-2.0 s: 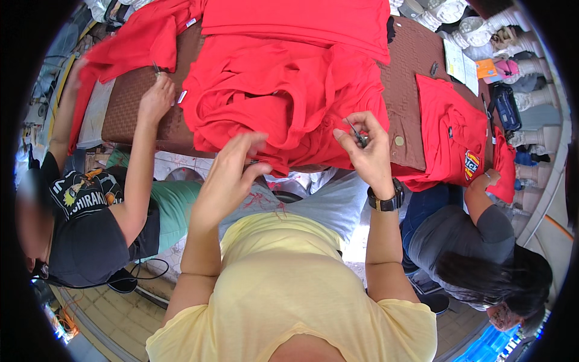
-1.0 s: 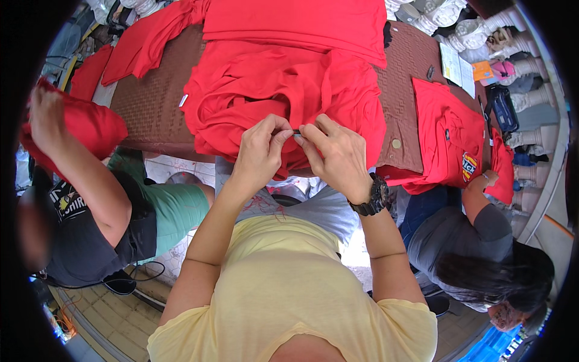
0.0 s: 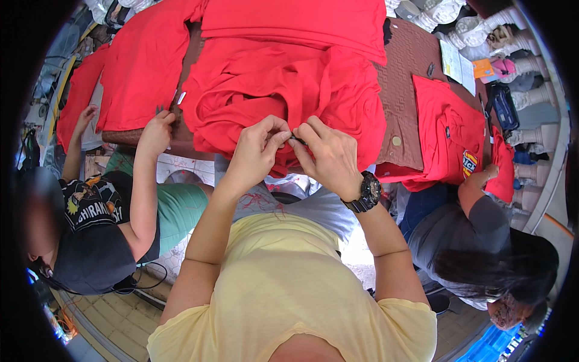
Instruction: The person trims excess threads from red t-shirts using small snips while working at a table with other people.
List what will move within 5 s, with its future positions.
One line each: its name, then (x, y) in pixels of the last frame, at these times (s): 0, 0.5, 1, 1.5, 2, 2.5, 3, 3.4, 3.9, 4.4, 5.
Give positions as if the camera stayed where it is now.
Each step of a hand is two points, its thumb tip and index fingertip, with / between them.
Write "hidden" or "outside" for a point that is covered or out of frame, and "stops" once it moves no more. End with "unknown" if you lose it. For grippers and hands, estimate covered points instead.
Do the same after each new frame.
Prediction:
small black thread snips: (298, 139) (355, 133) (361, 106) (416, 15) (306, 85) (298, 95) (303, 182) (299, 95) (323, 178) (357, 144) (339, 64)
red t-shirt with logo patch: (277, 105) (276, 106) (286, 94) (285, 39) (286, 85) (286, 86) (281, 91) (284, 89) (285, 89) (283, 90) (266, 49)
left hand: (285, 134)/(285, 135) (266, 159)/(261, 138) (254, 122)/(253, 108) (216, 13)/outside (257, 107)/(246, 98) (261, 112)/(250, 101) (241, 130)/(236, 120) (261, 116)/(249, 95) (275, 104)/(262, 96) (288, 213)/(292, 198) (186, 21)/(196, 12)
right hand: (296, 141)/(304, 138) (329, 130)/(337, 110) (343, 105)/(352, 97) (394, 12)/(400, 6) (295, 86)/(295, 78) (282, 95)/(283, 97) (290, 187)/(297, 182) (294, 101)/(291, 88) (311, 180)/(311, 176) (339, 142)/(342, 138) (320, 64)/(328, 58)

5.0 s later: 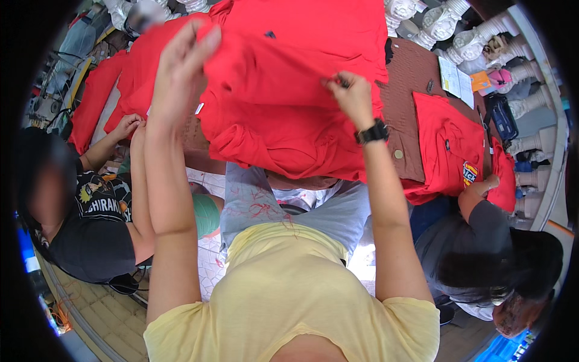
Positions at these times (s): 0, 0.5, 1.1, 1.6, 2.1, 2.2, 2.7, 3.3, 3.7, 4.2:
small black thread snips: (341, 81) (359, 83) (370, 61) (381, 41) (360, 130) (370, 131) (354, 138) (332, 132) (306, 130) (330, 119)
red t-shirt with logo patch: (276, 68) (299, 55) (294, 41) (300, 57) (302, 60) (302, 60) (297, 75) (293, 63) (293, 63) (286, 65)
left hand: (214, 36)/(221, 30) (253, 92)/(242, 74) outside (254, 33)/(252, 14) (282, 105)/(280, 99) (259, 99)/(259, 93) (314, 127)/(312, 120) (281, 102)/(283, 97) (279, 97)/(281, 90) (249, 78)/(251, 67)
right hand: (324, 81)/(331, 76) (349, 92)/(358, 77) (397, 19)/(394, 17) (370, 43)/(376, 35) (346, 127)/(353, 121) (355, 123)/(360, 119) (339, 133)/(344, 131) (317, 125)/(321, 118) (289, 128)/(301, 115) (313, 114)/(318, 100)

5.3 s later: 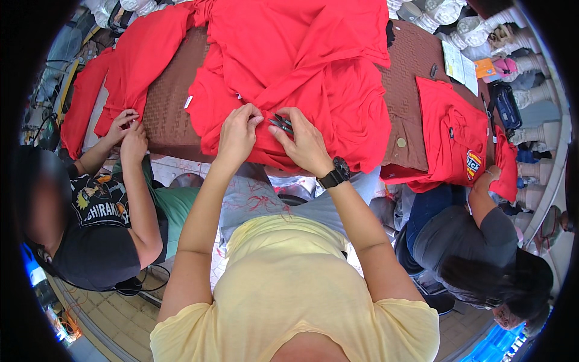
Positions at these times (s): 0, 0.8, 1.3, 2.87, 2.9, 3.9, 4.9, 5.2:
small black thread snips: (282, 125) (273, 123) (290, 134) (275, 151) (273, 150) (330, 105) (292, 122) (271, 124)
red t-shirt with logo patch: (280, 68) (280, 69) (280, 72) (280, 82) (279, 81) (285, 76) stops
left hand: (259, 118)/(256, 118) (258, 118)/(258, 117) (257, 129)/(254, 127) (247, 157)/(240, 133) (249, 153)/(242, 131) (238, 108)/(234, 99) (254, 111)/(252, 115) (254, 110)/(248, 107)
right hand: (276, 129)/(282, 118) (272, 123)/(278, 123) (280, 131)/(286, 129) (273, 158)/(277, 145) (275, 155)/(278, 143) (306, 109)/(316, 94) (279, 127)/(287, 113) (268, 127)/(274, 122)

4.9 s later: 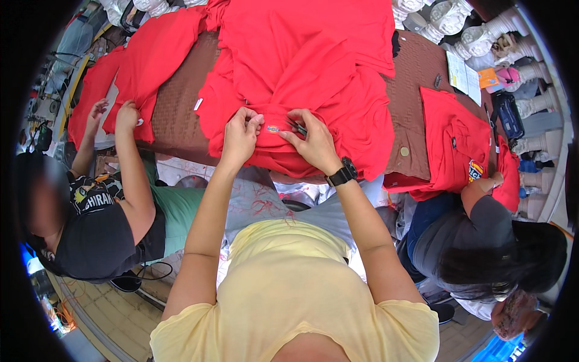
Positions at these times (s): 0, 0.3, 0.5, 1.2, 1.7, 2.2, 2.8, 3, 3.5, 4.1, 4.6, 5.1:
small black thread snips: (298, 128) (276, 129) (274, 128) (298, 129) (298, 132) (269, 137) (297, 118) (358, 94) (411, 101) (349, 74) (389, 135) (333, 153)
red t-shirt with logo patch: (291, 83) (291, 86) (290, 86) (291, 89) (292, 90) (292, 90) (290, 86) (288, 77) (311, 87) (303, 73) (299, 90) (302, 92)
left hand: (260, 115)/(258, 120) (261, 115)/(255, 112) (261, 115)/(255, 111) (261, 141)/(255, 141) (265, 141)/(258, 141) (256, 136)/(255, 137) (242, 130)/(229, 118) (223, 109)/(223, 97) (277, 125)/(276, 97) (252, 94)/(252, 73) (252, 151)/(252, 134) (304, 148)/(296, 143)
right hand: (284, 132)/(292, 119) (274, 132)/(280, 128) (273, 129)/(277, 127) (282, 124)/(283, 123) (283, 128)/(283, 124) (272, 140)/(276, 137) (292, 121)/(298, 107) (342, 88)/(350, 83) (390, 93)/(399, 87) (341, 72)/(345, 65) (374, 130)/(376, 130) (319, 147)/(320, 150)

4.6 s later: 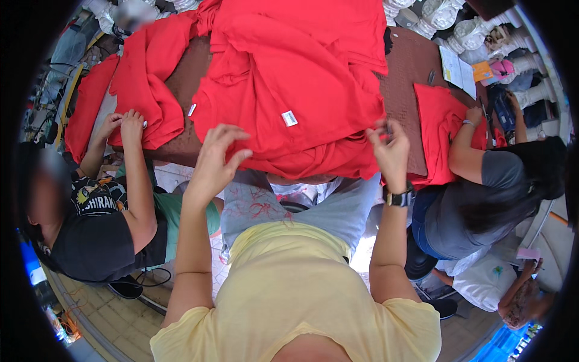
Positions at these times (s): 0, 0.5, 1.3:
small black thread snips: (385, 133) (330, 152) (323, 153)
left hand: (248, 153)/(248, 137) (300, 149)/(292, 144) (293, 143)/(293, 146)
right hand: (370, 128)/(372, 128) (315, 147)/(316, 150) (308, 147)/(307, 156)

